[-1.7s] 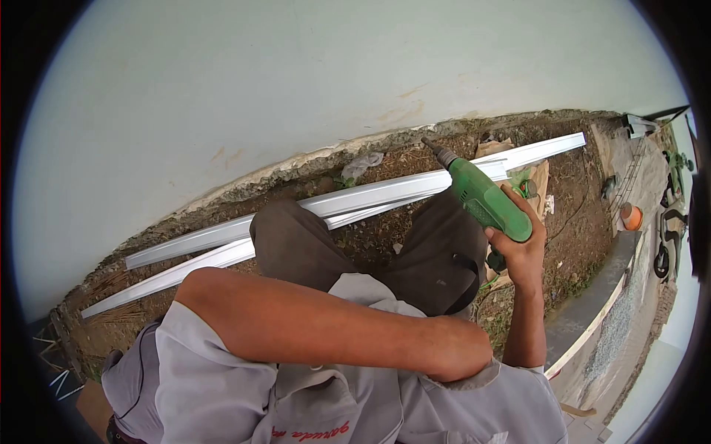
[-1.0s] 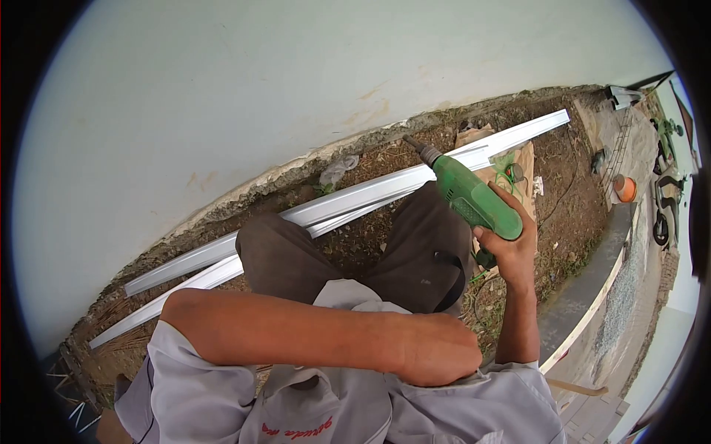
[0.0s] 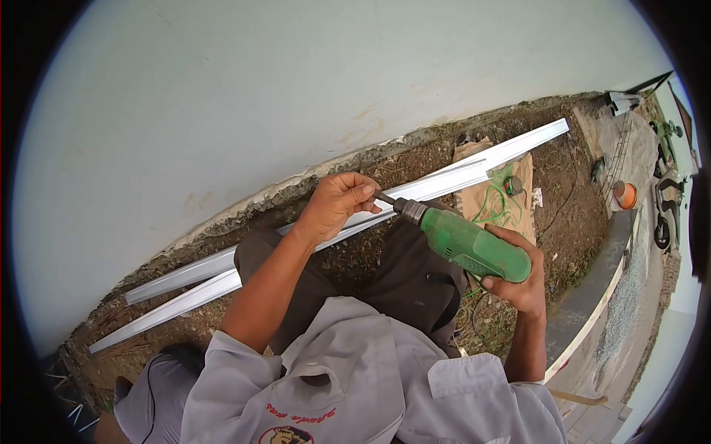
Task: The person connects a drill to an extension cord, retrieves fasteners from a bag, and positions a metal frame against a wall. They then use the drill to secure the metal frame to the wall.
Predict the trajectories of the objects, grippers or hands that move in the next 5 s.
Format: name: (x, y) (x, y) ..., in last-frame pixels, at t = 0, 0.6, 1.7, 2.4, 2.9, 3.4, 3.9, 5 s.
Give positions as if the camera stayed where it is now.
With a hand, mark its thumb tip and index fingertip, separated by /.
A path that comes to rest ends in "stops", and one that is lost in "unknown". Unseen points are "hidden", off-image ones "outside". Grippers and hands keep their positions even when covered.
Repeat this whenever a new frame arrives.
green electric drill: (469, 244) (480, 233) (439, 264) (498, 207) (469, 194) (466, 188) (458, 178) (455, 172)
small screw: (373, 192) (394, 157) hidden hidden hidden hidden hidden hidden
left hand: (370, 187)/(377, 189) (378, 151)/(412, 159) (399, 159)/(423, 170) (345, 237)/(334, 202) (341, 241)/(329, 207) stops
right hand: (487, 284)/(489, 231) (483, 272)/(498, 223) (432, 301)/(461, 264) (501, 226)/(510, 199) (469, 203)/(476, 187) (467, 195)/(473, 180) (460, 183)/(464, 174) (458, 175)/(461, 170)

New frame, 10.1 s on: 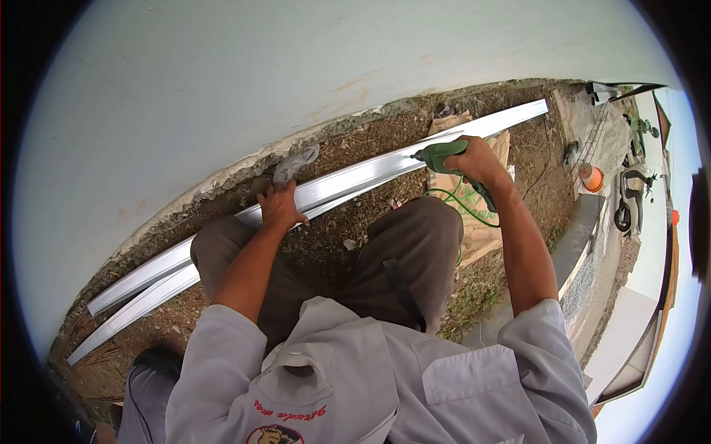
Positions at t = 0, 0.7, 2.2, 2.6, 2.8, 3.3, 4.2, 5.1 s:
green electric drill: (443, 157) (451, 161) (542, 252) (473, 218) (452, 204) (434, 190) (416, 168) (414, 172)
silver metal channel: (306, 193) (306, 192) (305, 182) (330, 184) (339, 190) (333, 190) (331, 188) (326, 191)
left hand: (305, 223)/(292, 186) (305, 223)/(291, 183) (279, 223)/(266, 179) (314, 215)/(299, 176) (333, 213)/(319, 174) stops
right hand: (450, 162)/(452, 153) (455, 168)/(457, 156) (546, 271)/(555, 247) (475, 241)/(486, 210) (458, 223)/(466, 194) (442, 205)/(446, 180) (419, 175)/(427, 164) (420, 181)/(426, 164)

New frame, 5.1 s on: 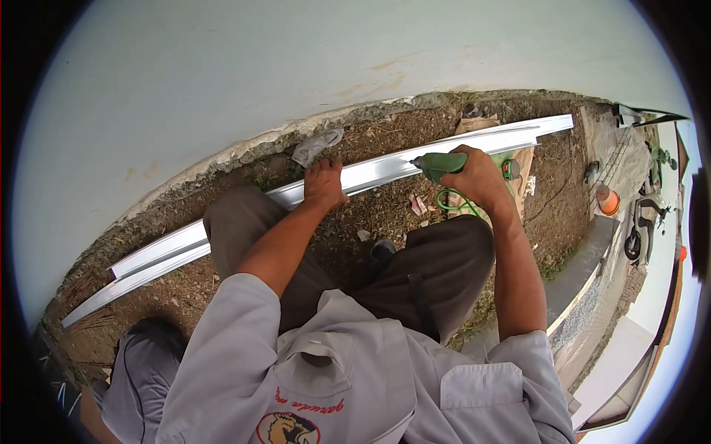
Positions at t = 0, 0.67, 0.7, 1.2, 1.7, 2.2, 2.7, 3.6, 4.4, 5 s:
green electric drill: (441, 166) (442, 167) (442, 167) (440, 167) (441, 168) (448, 173) (447, 173) (488, 185) (482, 197) (466, 188)
silver metal channel: (347, 178) (348, 178) (348, 178) (347, 179) (347, 180) (348, 178) (348, 179) (365, 172) (406, 163) (396, 164)
left hand: (345, 199)/(336, 162) (346, 200)/(336, 162) (346, 200)/(336, 162) (345, 200)/(336, 161) (345, 200)/(336, 161) (345, 200)/(336, 165) (344, 200)/(336, 163) (363, 197)/(348, 160) (370, 190)/(365, 152) (325, 207)/(322, 171)
right hand: (447, 176)/(453, 160) (449, 177)/(454, 160) (449, 177)/(454, 161) (448, 177)/(453, 162) (448, 179)/(454, 162) (453, 185)/(458, 168) (453, 180)/(458, 167) (491, 205)/(499, 181) (487, 217)/(495, 191) (473, 206)/(478, 182)

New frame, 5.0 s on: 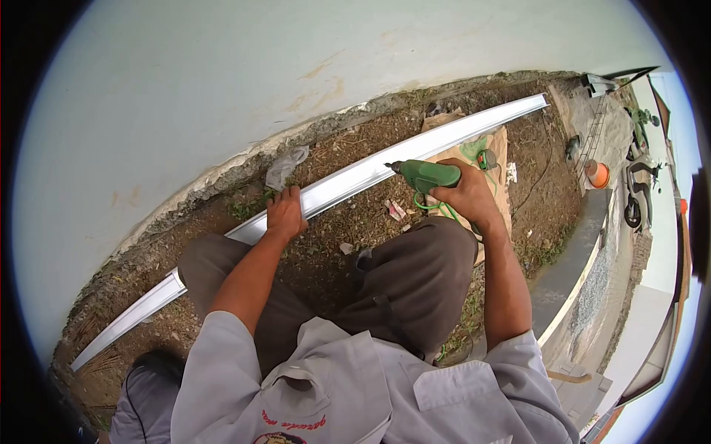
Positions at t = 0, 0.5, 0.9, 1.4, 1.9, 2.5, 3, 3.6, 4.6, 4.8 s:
green electric drill: (428, 176) (414, 172) (407, 167) (399, 161) stops
silver metal channel: (364, 172) (354, 177) (356, 176) (349, 181) stops
left hand: (302, 224)/(295, 190) (295, 229)/(283, 196) (294, 228)/(280, 202) (286, 220)/(279, 202) stops
right hand: (438, 192)/(440, 168) (423, 184)/(425, 162) (413, 175)/(421, 157) (404, 166)/(412, 155) (404, 164)/(412, 154) (401, 165)/(411, 156) (401, 164)/(409, 154) stops

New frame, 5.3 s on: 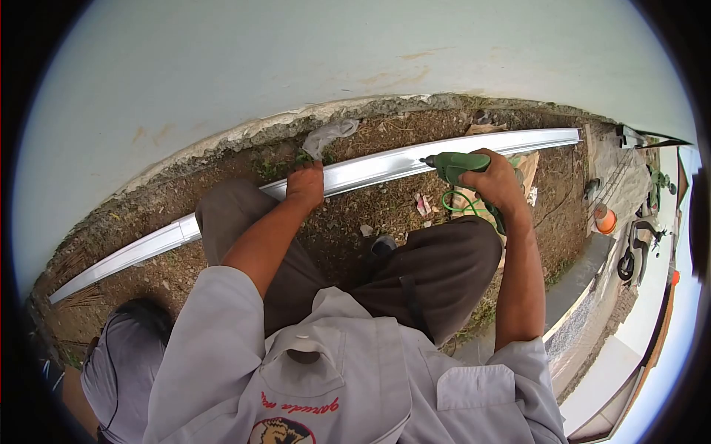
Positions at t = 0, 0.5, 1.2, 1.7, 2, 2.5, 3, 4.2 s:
green electric drill: (459, 168) (507, 191) (471, 189) (408, 195) (399, 200) (395, 215) (406, 189) (387, 184)
silver metal channel: (386, 165) (405, 160) (397, 164) (397, 161) (403, 160) (408, 161) (390, 162) (391, 160)
left hand: (315, 193)/(314, 170) (307, 197)/(304, 168) (300, 209)/(297, 178) (316, 201)/(313, 172) (313, 208)/(306, 171) (313, 208)/(306, 172) (314, 209)/(306, 170) (327, 194)/(326, 171)
right hand: (467, 176)/(472, 162) (511, 213)/(520, 185) (477, 212)/(485, 180) (420, 218)/(416, 181) (410, 228)/(404, 188) (408, 240)/(405, 217) (420, 212)/(415, 179) (396, 200)/(397, 172)

